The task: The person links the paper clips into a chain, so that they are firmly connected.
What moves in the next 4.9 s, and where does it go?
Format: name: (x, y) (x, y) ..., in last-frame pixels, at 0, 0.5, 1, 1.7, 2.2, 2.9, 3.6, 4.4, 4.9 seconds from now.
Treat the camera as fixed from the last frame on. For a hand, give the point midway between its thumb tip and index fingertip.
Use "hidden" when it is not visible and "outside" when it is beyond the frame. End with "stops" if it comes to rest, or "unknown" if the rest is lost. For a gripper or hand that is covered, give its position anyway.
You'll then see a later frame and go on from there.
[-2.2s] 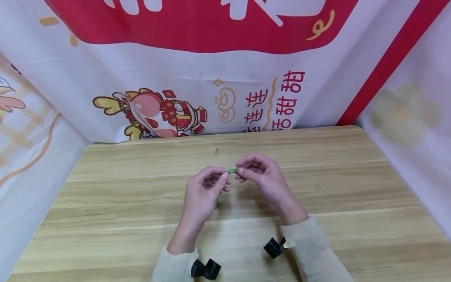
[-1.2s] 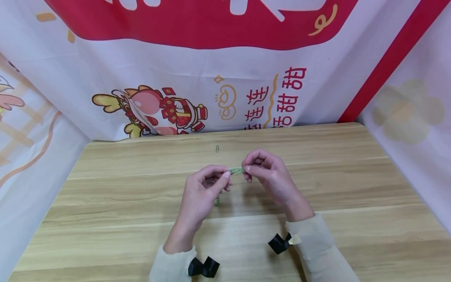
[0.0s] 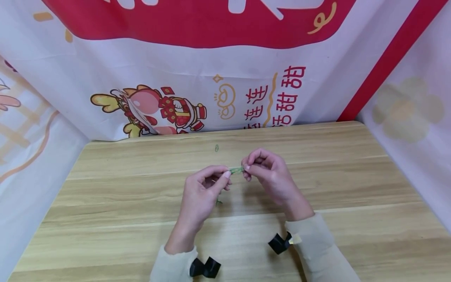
green paper clip chain: (219, 193) (235, 174) (233, 171) (222, 196) (229, 172) (229, 168) (228, 170) (204, 191) (207, 192)
green paper clip: (240, 169) (241, 170) (240, 169) (239, 170) (232, 170) (238, 164) (232, 167) (210, 157) (214, 159)
green paper clip: hidden hidden hidden hidden hidden hidden hidden (218, 179) (226, 171)
left hand: (227, 173) (230, 173) (228, 172) (229, 173) (228, 172) (224, 171) (225, 171) (204, 160) (208, 161)
right hand: (244, 166) (243, 166) (245, 167) (244, 171) (231, 167) (241, 159) (232, 164) (218, 177) (224, 171)

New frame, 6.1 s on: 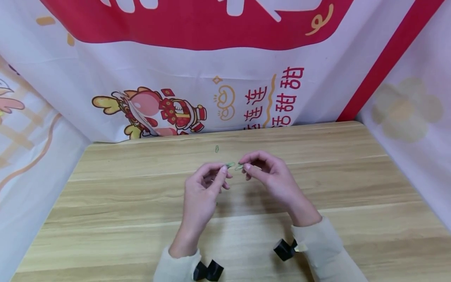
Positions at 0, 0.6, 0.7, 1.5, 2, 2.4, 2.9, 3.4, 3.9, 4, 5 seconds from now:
green paper clip chain: (229, 166) (233, 168) (233, 169) (236, 170) (237, 170) (239, 172) (239, 172) (235, 170) (231, 167) (231, 166) (224, 194)
left hand: (224, 168) (228, 169) (229, 170) (233, 172) (235, 173) (236, 174) (238, 174) (233, 171) (227, 168) (228, 168) (231, 171)
right hand: (239, 163) (240, 165) (239, 166) (241, 165) (242, 165) (243, 166) (246, 167) (240, 164) (232, 171) (231, 172) (238, 164)

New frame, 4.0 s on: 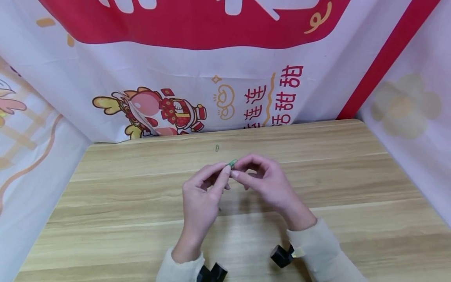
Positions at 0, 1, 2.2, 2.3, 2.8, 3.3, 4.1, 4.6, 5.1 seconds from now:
green paper clip chain: (230, 165) (223, 193) (206, 190) (196, 192) (193, 190) (194, 191) (204, 192) (208, 191) (229, 167)
green paper clip: (234, 163) (237, 165) (204, 156) (194, 153) (191, 153) (196, 154) (213, 157) (220, 161) hidden
green paper clip: hidden hidden hidden (202, 179) (202, 179) (214, 175) (236, 168) (238, 164) (237, 162)
left hand: (227, 167) (230, 170) (201, 159) (191, 156) (187, 155) (191, 156) (207, 162) (215, 165) (223, 169)
right hand: (231, 171) (237, 163) (228, 162) (223, 165) (200, 175) (201, 177) (235, 170) (241, 163) (239, 163)

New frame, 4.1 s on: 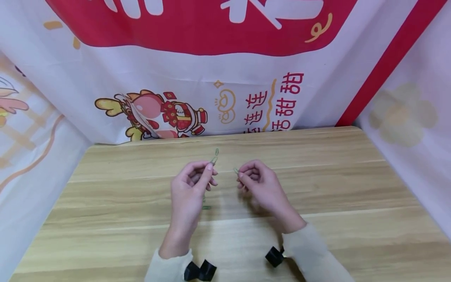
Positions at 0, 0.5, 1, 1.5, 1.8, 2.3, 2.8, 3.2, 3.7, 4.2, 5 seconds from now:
green paper clip chain: (205, 194) (209, 194) (230, 171) (229, 170) (230, 174) (233, 179) (231, 178) (211, 199) (212, 199) (211, 199) (217, 198)
green paper clip: (237, 172) (240, 167) (239, 165) (235, 167) (235, 168) (235, 175) (240, 171) (227, 177) (229, 178) (232, 175) (226, 170)
left hand: (209, 165) (216, 168) (224, 172) (223, 174) (224, 176) (228, 181) (226, 179) (219, 174) stops
right hand: (236, 173) (241, 166) (240, 167) (236, 170) (234, 170) (234, 171) (239, 167) (235, 169) (228, 178) (232, 176) (224, 167)

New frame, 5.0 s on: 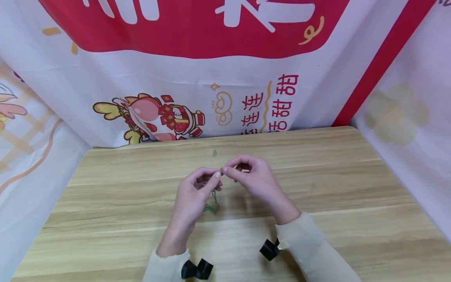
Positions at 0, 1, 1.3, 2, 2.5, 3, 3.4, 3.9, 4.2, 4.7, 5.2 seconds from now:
green paper clip chain: (214, 198) (200, 194) (201, 193) (207, 193) (214, 192) (219, 191) stops
green paper clip: (222, 171) (195, 161) (197, 161) (209, 164) (214, 166) (222, 166) (223, 167) (225, 168) (226, 168) (228, 169) hidden
green paper clip: (215, 154) (215, 154) (220, 161) (233, 180) (242, 173) (241, 164) (238, 165) (236, 167) (237, 167) (231, 171) (229, 173)
left hand: (218, 173) (191, 162) (193, 163) (204, 165) (210, 168) (218, 170) (218, 170) (220, 171) (221, 172) stops
right hand: (221, 168) (213, 156) (214, 156) (232, 176) (240, 175) (240, 167) (238, 168) (236, 169) (237, 169) (232, 172) (231, 174)

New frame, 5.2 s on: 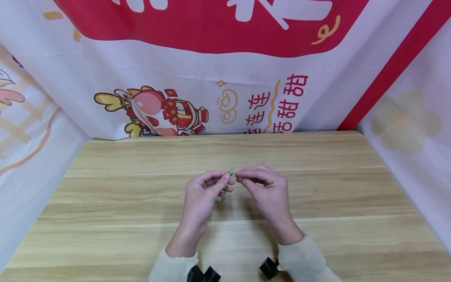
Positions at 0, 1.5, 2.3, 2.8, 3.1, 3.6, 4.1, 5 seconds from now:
green paper clip chain: (223, 193) (234, 178) (226, 198) (226, 198) (225, 197) (226, 197) (223, 199) (222, 199)
green paper clip: (235, 175) (244, 171) (242, 171) (241, 172) (241, 173) (241, 173) (242, 174) (237, 176)
left hand: (227, 175) (232, 180) (234, 182) (233, 182) (232, 181) stops
right hand: (234, 176) (244, 172) (242, 172) (241, 172) (241, 173) (242, 173) (246, 172) (236, 180)

